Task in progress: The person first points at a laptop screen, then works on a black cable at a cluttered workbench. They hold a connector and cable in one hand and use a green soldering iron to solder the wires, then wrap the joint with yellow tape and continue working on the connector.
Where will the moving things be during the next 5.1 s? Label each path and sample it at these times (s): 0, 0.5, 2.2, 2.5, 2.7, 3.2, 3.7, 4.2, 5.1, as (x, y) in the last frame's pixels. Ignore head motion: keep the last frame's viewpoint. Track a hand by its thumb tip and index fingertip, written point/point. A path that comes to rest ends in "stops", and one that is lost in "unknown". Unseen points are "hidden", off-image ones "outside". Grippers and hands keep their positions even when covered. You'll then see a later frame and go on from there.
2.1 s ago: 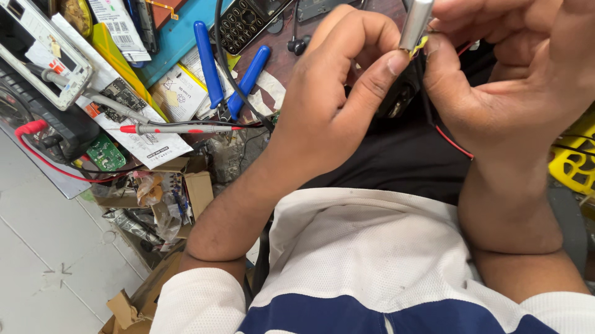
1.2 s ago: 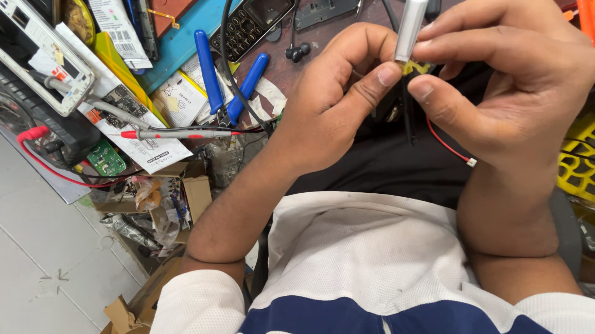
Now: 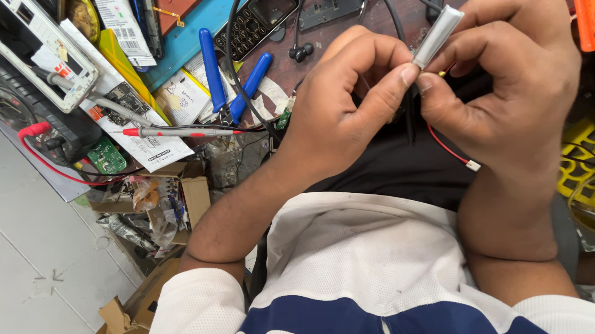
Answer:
small silver battery: (437, 37) (391, 16) outside (360, 3) outside (377, 19) (387, 13) (394, 8) (391, 3)
green-handled blade tool: hidden hidden hidden hidden hidden (483, 111) (470, 116) (471, 107) (468, 96)
scrap of yellow tape: (442, 73) (436, 105) hidden hidden hidden (382, 18) stops
left hand: (407, 77)/(403, 76) (380, 52)/(394, 60) (347, 48)/(362, 48) (339, 48)/(358, 50) (340, 47)/(361, 50) (352, 64)/(368, 72) (351, 62)/(368, 71) (354, 59)/(369, 70) (352, 57)/(366, 68)
right hand: (433, 77)/(447, 67) (413, 95)/(454, 91) unknown

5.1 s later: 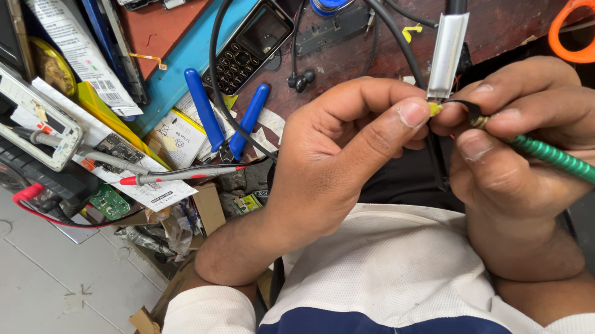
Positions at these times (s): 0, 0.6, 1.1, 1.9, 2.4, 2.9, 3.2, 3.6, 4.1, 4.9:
small silver battery: (447, 55) (456, 63) (461, 68) (429, 69) (426, 81) (426, 83) (430, 82) (430, 82) (424, 79) (426, 85)
green-handled blade tool: (544, 152) (541, 143) (554, 141) (582, 161) (585, 165) (559, 191) (569, 173) (571, 165) (562, 176) (549, 203)
left hand: (399, 122)/(412, 126) (399, 129)/(413, 132) (410, 127)/(418, 132) (406, 107)/(418, 101) (404, 114)/(414, 109) (403, 122)/(413, 112) (408, 121)/(416, 110) (410, 123)/(416, 110) (403, 118)/(412, 103) (399, 128)/(411, 114)
right hand: (471, 130)/(501, 117) (474, 130)/(494, 113) (479, 129)/(491, 122) (455, 129)/(462, 119) (452, 129)/(460, 127) (444, 153)/(460, 144) (455, 144)/(471, 133) (463, 137)/(476, 134) (455, 145)/(473, 135) (441, 152)/(466, 149)

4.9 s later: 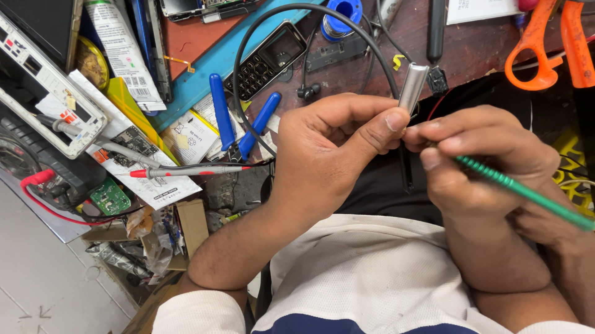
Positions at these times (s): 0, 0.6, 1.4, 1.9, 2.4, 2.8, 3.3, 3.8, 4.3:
green-handled blade tool: (509, 184) (518, 173) (530, 168) (530, 156) (524, 157) (520, 158) (521, 159) (520, 162) (524, 158)
left hand: (392, 120)/(401, 113) (396, 120)/(402, 115) (394, 122)/(404, 123) (392, 119)/(402, 117) (395, 125)/(403, 120) (395, 127)/(402, 121) (397, 128)/(405, 123) (397, 131)/(406, 127) (392, 126)/(400, 125)
right hand: (425, 147)/(444, 141) (444, 141)/(455, 139) (456, 145)/(465, 145) (463, 138)/(471, 131) (459, 138)/(468, 131) (453, 139)/(463, 135) (454, 139)/(463, 137) (454, 144)/(466, 144) (468, 142)/(476, 137)

